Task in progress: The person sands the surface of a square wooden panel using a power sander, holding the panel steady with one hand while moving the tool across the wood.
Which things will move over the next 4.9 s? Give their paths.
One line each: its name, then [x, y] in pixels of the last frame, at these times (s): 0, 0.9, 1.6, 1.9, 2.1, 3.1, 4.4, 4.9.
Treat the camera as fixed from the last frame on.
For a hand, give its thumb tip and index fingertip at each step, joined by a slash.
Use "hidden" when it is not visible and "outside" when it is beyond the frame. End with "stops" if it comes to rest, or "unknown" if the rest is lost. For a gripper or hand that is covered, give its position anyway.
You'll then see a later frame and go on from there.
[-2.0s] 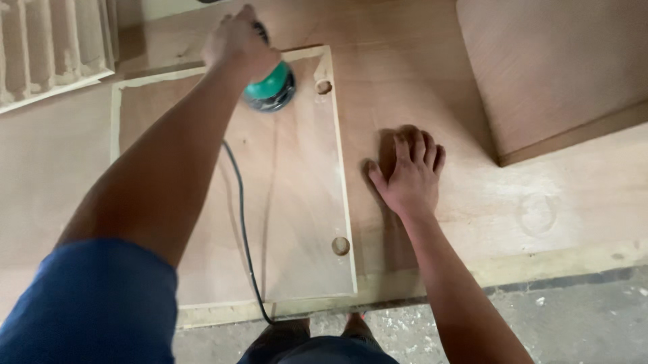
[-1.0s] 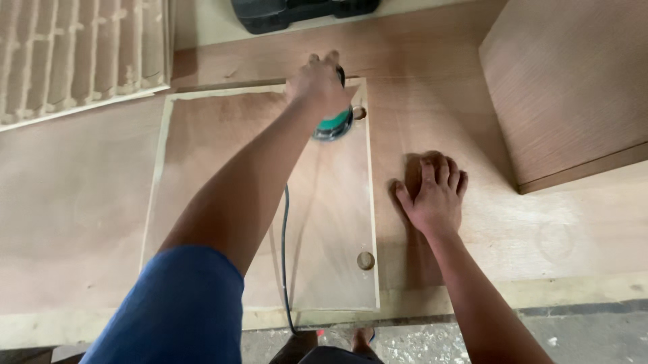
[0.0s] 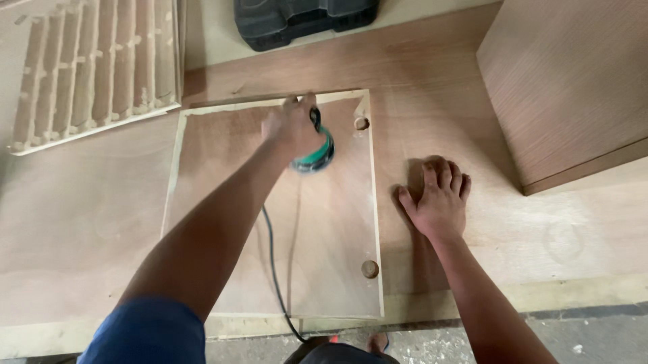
green and black power sander: [314, 146] [345, 142] [361, 105] [347, 122] [354, 141] [407, 110] [343, 92] [362, 102]
left hand: [319, 131]/[312, 105] [367, 124]/[352, 94] [369, 86]/[365, 47] [360, 107]/[353, 72] [366, 129]/[365, 92] [419, 90]/[425, 47] [352, 76]/[352, 44] [373, 83]/[378, 46]

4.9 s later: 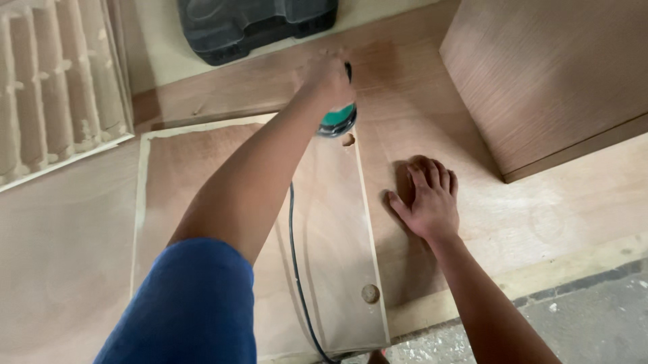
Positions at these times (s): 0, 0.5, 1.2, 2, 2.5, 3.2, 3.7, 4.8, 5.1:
green and black power sander: [337, 110] [284, 127] [301, 114] [320, 112] [288, 118] [344, 111] [310, 116] [319, 115] [299, 120]
left hand: [346, 90]/[345, 52] [293, 112]/[286, 75] [310, 99]/[307, 57] [336, 97]/[329, 62] [295, 102]/[295, 63] [350, 88]/[356, 53] [329, 102]/[317, 57] [327, 98]/[325, 63] [310, 104]/[302, 59]

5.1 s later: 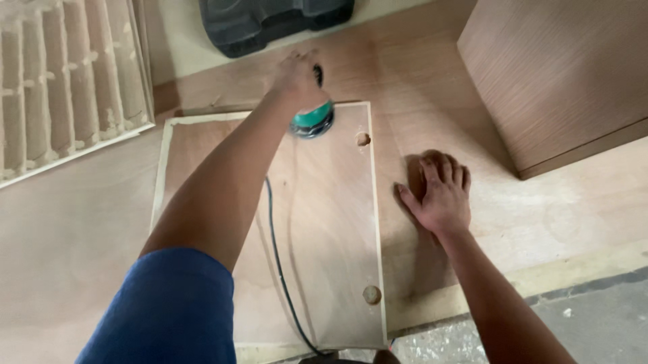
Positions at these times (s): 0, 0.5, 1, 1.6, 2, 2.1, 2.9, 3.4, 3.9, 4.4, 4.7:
green and black power sander: [312, 112] [343, 112] [364, 139] [345, 230] [347, 269] [354, 260] [353, 252] [370, 202] [374, 262] [333, 186] [300, 158]
left hand: [323, 96]/[316, 52] [354, 92]/[359, 60] [377, 120]/[375, 83] [350, 232]/[343, 199] [349, 273]/[335, 242] [359, 261]/[342, 227] [352, 256]/[340, 223] [373, 196]/[358, 161] [377, 270]/[366, 233] [334, 174]/[322, 144] [310, 136]/[287, 103]

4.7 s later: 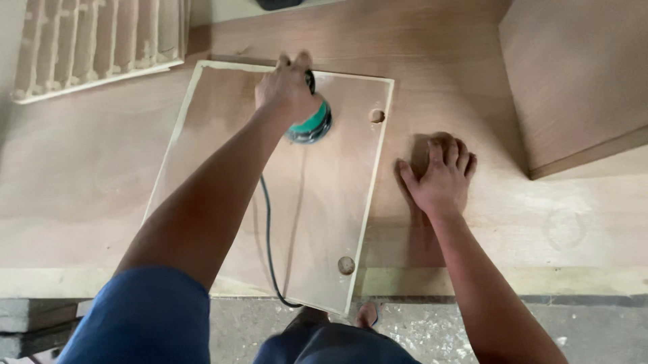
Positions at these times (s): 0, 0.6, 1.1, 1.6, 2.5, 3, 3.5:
green and black power sander: [309, 115] [349, 128] [316, 141] [454, 149] [374, 83] [308, 94] [266, 93]
square wooden panel with two round holes: [271, 178] [271, 178] [271, 178] [296, 197] [313, 201] stops
left hand: [321, 95]/[306, 58] [369, 111]/[365, 70] [228, 110]/[233, 112] [193, 174]/[179, 148] [206, 184]/[185, 168] stops
right hand: [402, 163]/[432, 143] [369, 164]/[402, 137] [308, 151]/[334, 105] [472, 158]/[475, 73] [370, 84]/[377, 49] [299, 89]/[309, 61] [260, 92]/[261, 66]

